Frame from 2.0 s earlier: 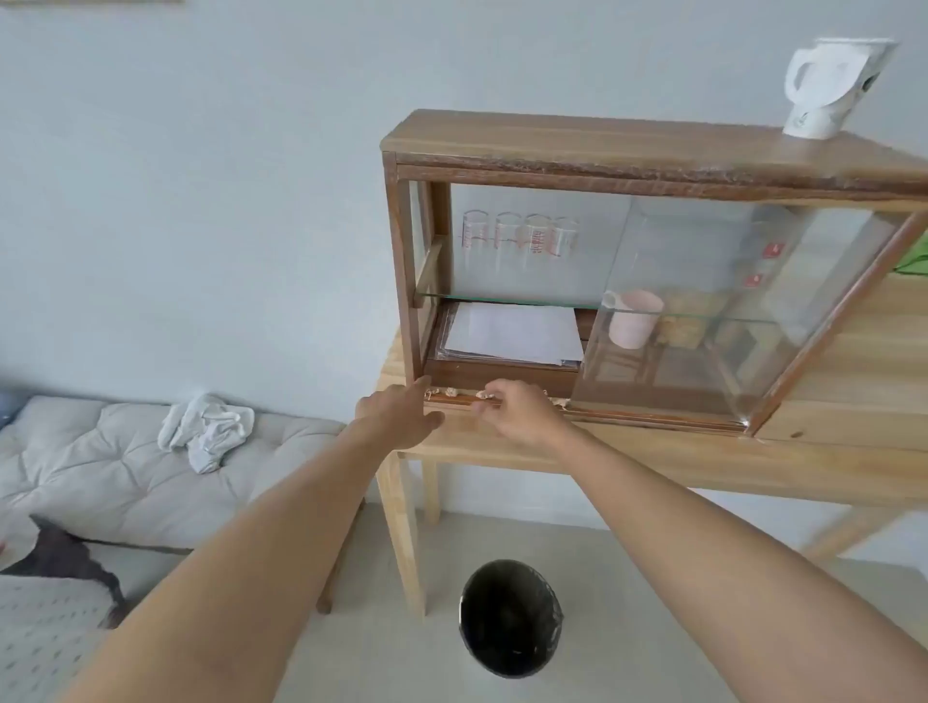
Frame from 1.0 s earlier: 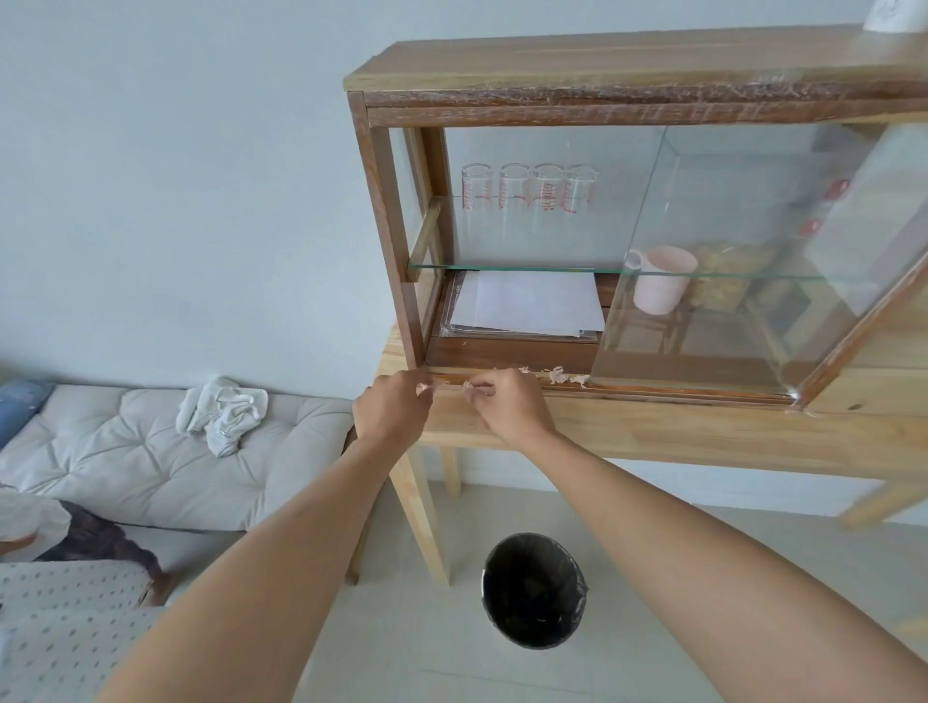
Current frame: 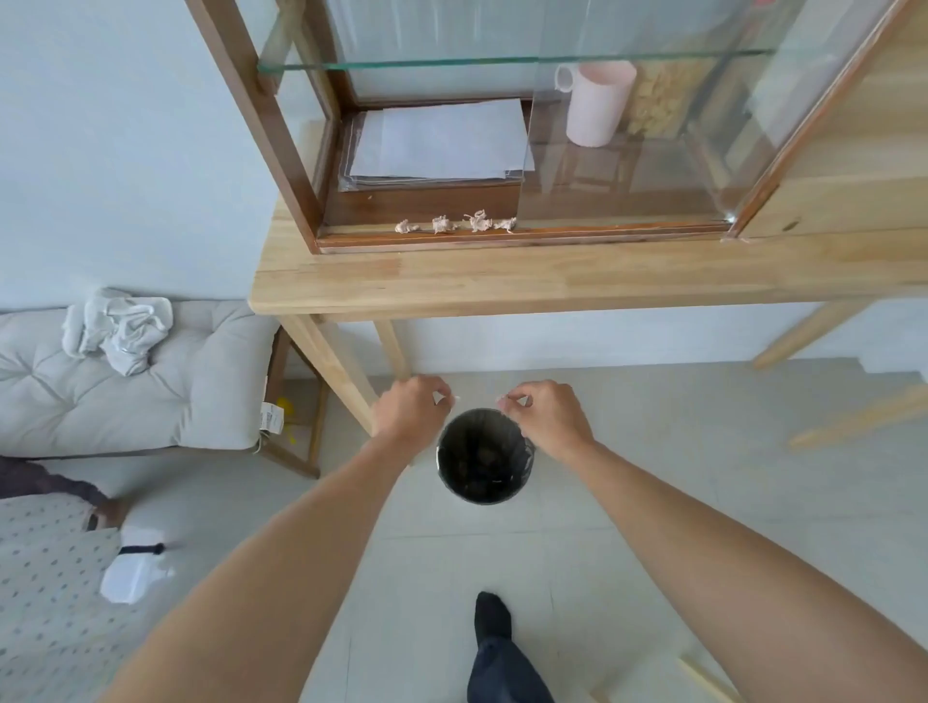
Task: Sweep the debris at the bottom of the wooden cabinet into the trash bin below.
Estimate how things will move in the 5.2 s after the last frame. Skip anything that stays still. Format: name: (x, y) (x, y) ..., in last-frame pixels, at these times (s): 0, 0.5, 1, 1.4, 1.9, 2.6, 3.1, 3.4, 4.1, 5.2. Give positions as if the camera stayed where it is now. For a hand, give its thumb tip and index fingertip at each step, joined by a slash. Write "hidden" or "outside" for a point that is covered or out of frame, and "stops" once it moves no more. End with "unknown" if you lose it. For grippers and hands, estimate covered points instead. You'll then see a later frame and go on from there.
small crumpled paper scrap: (439, 397) (480, 409) hidden hidden hidden hidden hidden hidden hidden hidden
small crumpled paper scrap: (405, 226) (405, 226) (405, 226) (405, 226) (405, 226) (405, 226) (397, 228) (383, 248) (431, 379) hidden
small crumpled paper scrap: (441, 223) (441, 223) (441, 223) (441, 223) (441, 223) (441, 223) (435, 220) (445, 233) (496, 378) hidden
left hand: (448, 394)/(452, 399) (479, 405)/(479, 403) (462, 406)/(458, 403) (453, 399)/(446, 386) (395, 340)/(385, 320) (403, 236)/(397, 209) (399, 220)/(400, 219) (391, 237)/(393, 239) (437, 371)/(441, 370) (453, 396)/(449, 380)
right hand: (500, 398)/(504, 407) (508, 409)/(511, 417) (512, 409)/(520, 404) (505, 402)/(517, 395) (462, 332)/(478, 320) (436, 227)/(447, 200) (441, 225)/(437, 223) (447, 239)/(444, 240) (490, 374)/(494, 383) (501, 397)/(515, 384)

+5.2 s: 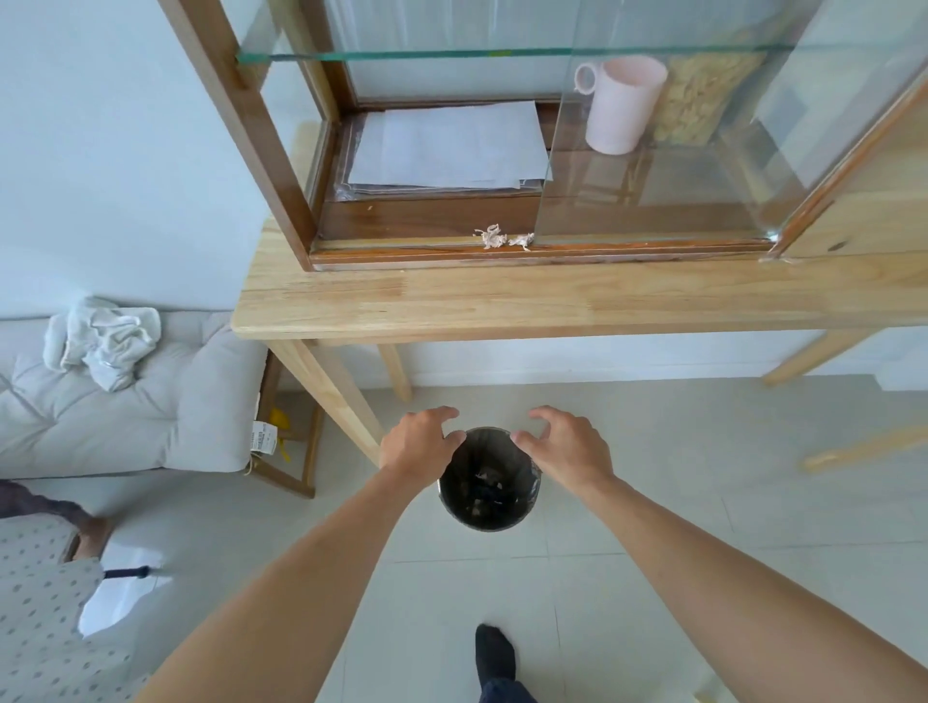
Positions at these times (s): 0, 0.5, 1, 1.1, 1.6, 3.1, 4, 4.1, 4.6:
small crumpled paper scrap: (493, 236) (493, 236) (493, 236) (493, 236) (483, 244) (472, 419) hidden hidden hidden
small crumpled paper scrap: (521, 241) (521, 241) (521, 241) (521, 241) (520, 248) (526, 433) hidden hidden hidden
left hand: (460, 426)/(456, 407) (437, 380)/(430, 351) (469, 259)/(465, 232) (480, 246)/(475, 218) (488, 237)/(485, 228) (483, 411)/(480, 413) (455, 420)/(446, 391) (446, 416)/(438, 383) (361, 322)/(328, 263)
right hand: (513, 428)/(527, 413) (508, 379)/(523, 358) (518, 255)/(515, 230) (526, 243)/(522, 211) (529, 245)/(526, 246) (529, 428)/(531, 438) (525, 422)/(535, 404) (527, 416)/(536, 396) (517, 314)/(524, 290)

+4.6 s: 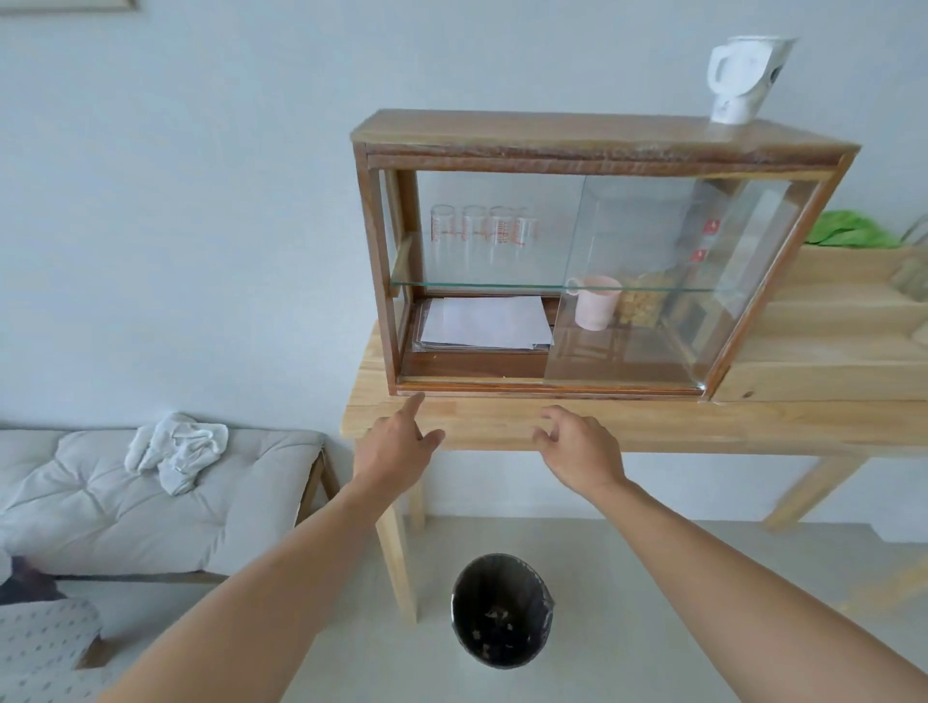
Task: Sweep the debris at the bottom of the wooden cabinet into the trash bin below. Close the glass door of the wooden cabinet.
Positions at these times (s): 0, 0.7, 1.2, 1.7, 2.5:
sliding glass cabinet door: (655, 290) (649, 292) (623, 293) (513, 294) (491, 289)
left hand: (438, 426)/(419, 389) (438, 366)/(374, 300) (433, 374)/(375, 302) (406, 379)/(376, 309) (388, 385)/(378, 311)
right hand: (536, 426)/(540, 412) (613, 331)/(629, 261) (580, 335)/(594, 266) (478, 332)/(476, 261) (480, 322)/(444, 260)

